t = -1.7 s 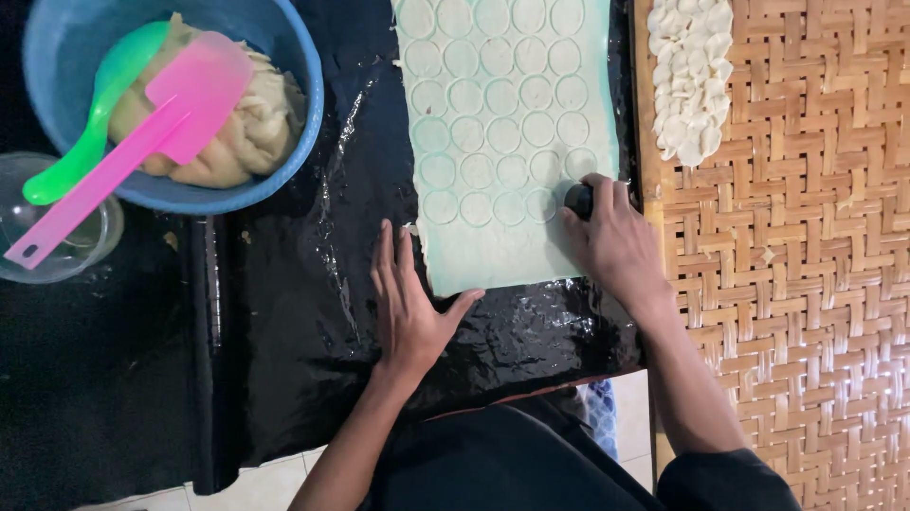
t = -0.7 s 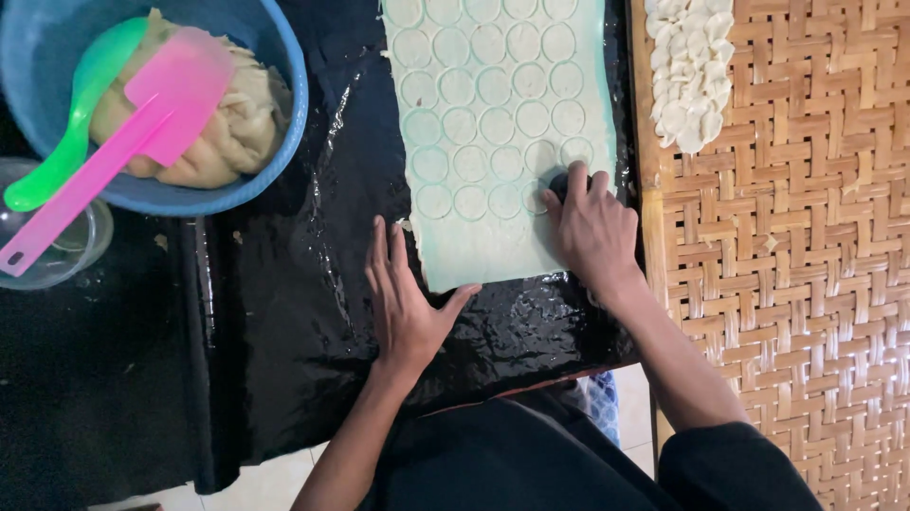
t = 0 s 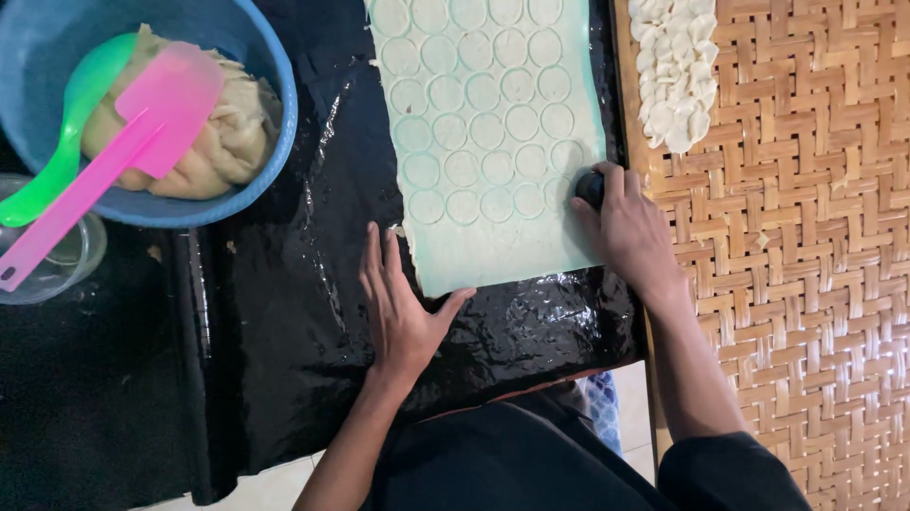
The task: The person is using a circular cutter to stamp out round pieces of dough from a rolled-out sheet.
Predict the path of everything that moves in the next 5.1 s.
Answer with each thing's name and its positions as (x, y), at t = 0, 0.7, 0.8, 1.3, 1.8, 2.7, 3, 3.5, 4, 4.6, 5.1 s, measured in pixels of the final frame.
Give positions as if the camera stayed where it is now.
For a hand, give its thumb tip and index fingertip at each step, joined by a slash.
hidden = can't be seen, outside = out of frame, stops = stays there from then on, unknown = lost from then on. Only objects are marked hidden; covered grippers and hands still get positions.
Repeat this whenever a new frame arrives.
black round dough cutter: (590, 187) (584, 183) (583, 184) (543, 216) (424, 236) (465, 225) (461, 233) (455, 230) (471, 224) (494, 225) (491, 227)
right hand: (574, 200)/(602, 169) (565, 189)/(602, 182) (564, 193)/(601, 181) (528, 222)/(551, 192) (414, 259)/(428, 215) (452, 247)/(472, 206) (455, 256)/(467, 215) (444, 249)/(462, 210) (458, 239)/(480, 203) (475, 244)/(501, 213) (475, 245)/(500, 214)

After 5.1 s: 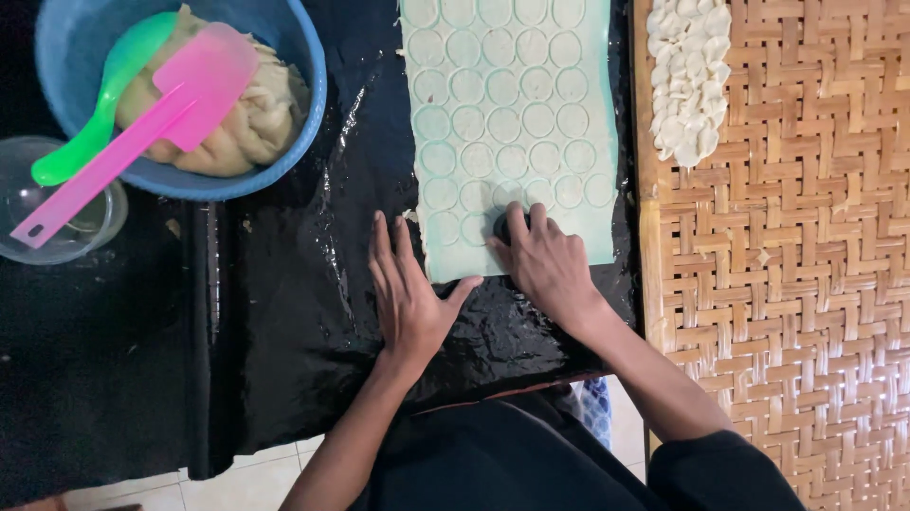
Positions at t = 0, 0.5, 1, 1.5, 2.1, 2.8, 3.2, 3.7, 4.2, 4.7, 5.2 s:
black round dough cutter: (506, 226) (549, 208) (547, 199) (537, 194) (587, 191) (570, 192) (580, 184) (600, 188) (595, 186) (495, 229) (484, 228)
rolled dough sheet on green liner: (510, 121) (510, 121) (502, 95) (501, 86) stops
left hand: (480, 276)/(398, 220) (486, 270)/(391, 215) (482, 250)/(383, 204) (482, 248)/(387, 202) (484, 249)/(387, 202) (485, 248)/(389, 199) (482, 249)/(386, 200) (482, 252)/(386, 201) (480, 253)/(384, 203) (477, 249)/(380, 205) (477, 259)/(384, 201)
right hand: (489, 243)/(516, 214) (532, 216)/(562, 189) (534, 215)/(556, 179) (518, 206)/(549, 187) (569, 200)/(596, 175) (550, 200)/(586, 182) (571, 190)/(601, 170) (584, 198)/(618, 172) (583, 187)/(622, 176) (481, 249)/(504, 212) (471, 245)/(495, 206)

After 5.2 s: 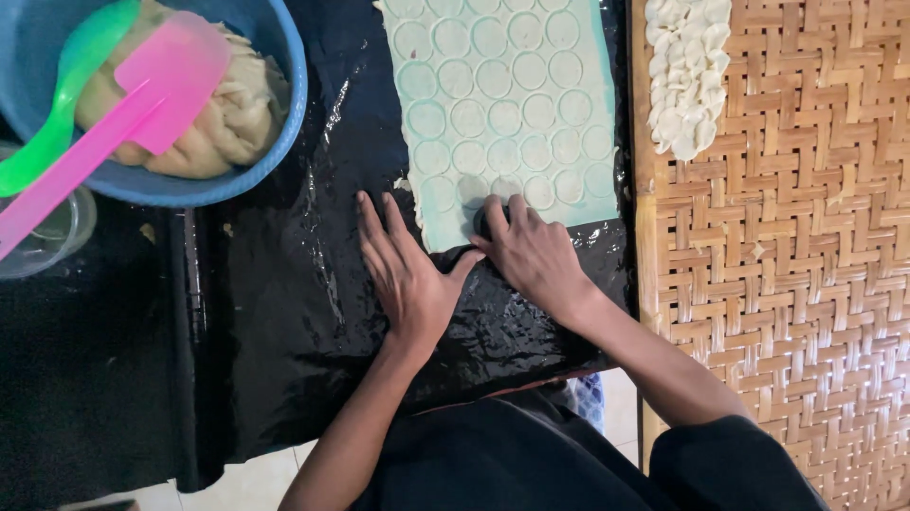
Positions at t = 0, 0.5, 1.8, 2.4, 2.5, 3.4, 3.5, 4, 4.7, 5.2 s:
black round dough cutter: (486, 221) (488, 215) (705, 199) (693, 178) stops
green plastic spoon: (75, 78) (75, 78) (75, 78) (75, 78) (75, 78) (119, 80) (192, 130) (345, 259) outside outside
left hand: (480, 252)/(385, 196) (478, 253)/(382, 199) (470, 257)/(372, 199) (149, 163)/(83, 126) (66, 138)/outside (137, 187)/(126, 171) (224, 242)/(214, 226) (332, 296)/(328, 297) (2, 54)/outside (136, 132)/(90, 107)
right hand: (474, 239)/(497, 199) (470, 234)/(496, 195) (685, 201)/(731, 172) (485, 252)/(492, 228) (450, 250)/(453, 223) (433, 238)/(437, 227) (430, 239)/(434, 226) (435, 234)/(438, 225) (434, 237)/(437, 227) (432, 241)/(434, 227)

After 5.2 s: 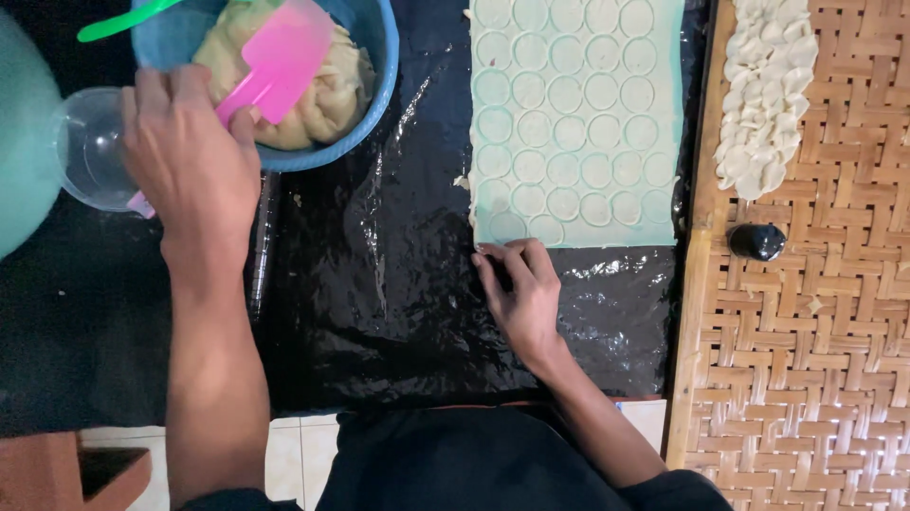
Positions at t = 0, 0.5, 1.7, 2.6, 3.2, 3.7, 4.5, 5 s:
pink spatula: (247, 92) (365, 201) (409, 294) (442, 294) (432, 264) (421, 242) (401, 237) (352, 216)
strip of excess dough: (472, 213) (472, 213) (472, 213) (473, 225) (453, 191) (447, 165) (449, 146) (406, 77)
left hand: (238, 120)/(207, 93) (359, 224)/(335, 216) (413, 303)/(414, 316) (444, 297)/(453, 317) (427, 274)/(438, 298) (418, 253)/(428, 279) (405, 248)/(417, 270) (370, 233)/(383, 245)
right hand: (480, 259)/(484, 246) (480, 280)/(480, 249) (475, 239)/(481, 227) (474, 257)/(474, 241) (472, 269)/(478, 236) (462, 193)/(470, 168) (467, 145)/(476, 131) (408, 73)/(422, 43)

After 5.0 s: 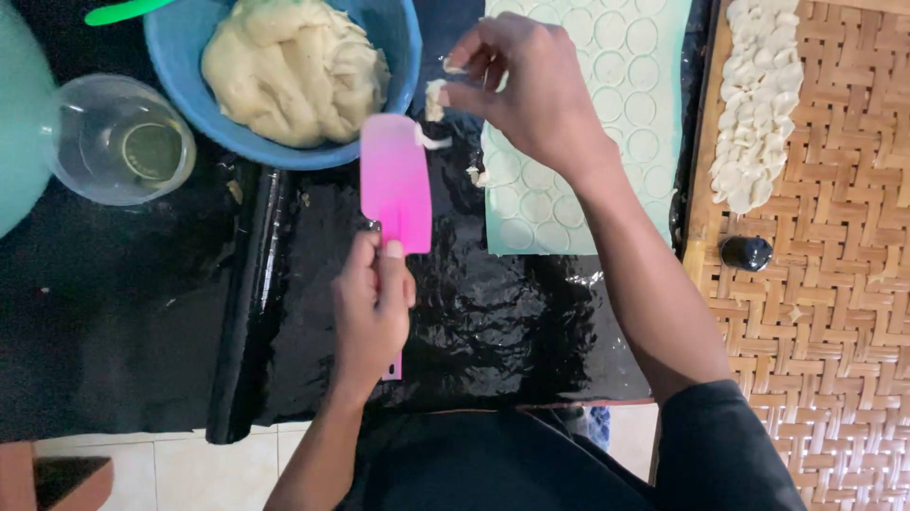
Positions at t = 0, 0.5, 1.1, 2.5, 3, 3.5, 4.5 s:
pink spatula: (394, 227) (302, 159) (304, 131) (313, 137) (342, 133) (313, 116) (471, 142)
strip of excess dough: (435, 99) (346, 62) (367, 59) (344, 88) hidden hidden hidden
left hand: (397, 245)/(406, 258) (311, 189)/(299, 189) (298, 154)/(286, 145) (311, 166)/(308, 143) (330, 173)/(326, 151) (313, 137)/(285, 109) (456, 160)/(445, 163)
right hand: (445, 96)/(462, 69) (363, 63)/(369, 48) (373, 73)/(392, 32) (450, 58)/(348, 82) (402, 176)/(375, 109) (449, 243)/(457, 206) (573, 302)/(582, 297)

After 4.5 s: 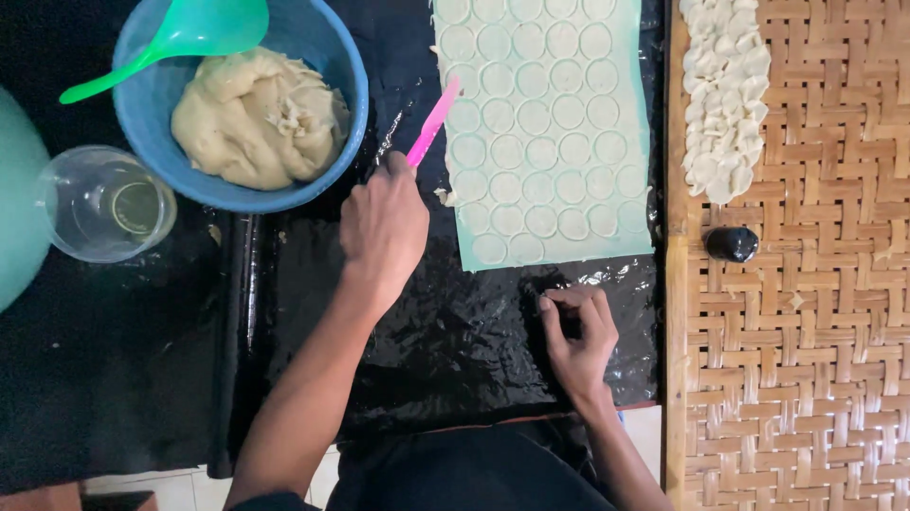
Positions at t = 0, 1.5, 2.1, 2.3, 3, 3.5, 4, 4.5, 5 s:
pink spatula: (417, 153) (421, 190) (416, 194) (421, 220) (408, 231) (407, 240) (410, 224) (392, 225) (408, 216)
small dough scrap: (445, 197) (445, 197) (445, 197) (445, 197) (445, 197) (446, 185) (439, 161) (412, 161) (406, 159)
left hand: (404, 174)/(396, 178) (415, 212)/(404, 221) (408, 217)/(397, 228) (417, 238)/(403, 250) (404, 253)/(393, 264) (404, 261)/(393, 271) (405, 243)/(397, 255) (386, 243)/(376, 254) (401, 232)/(388, 243)

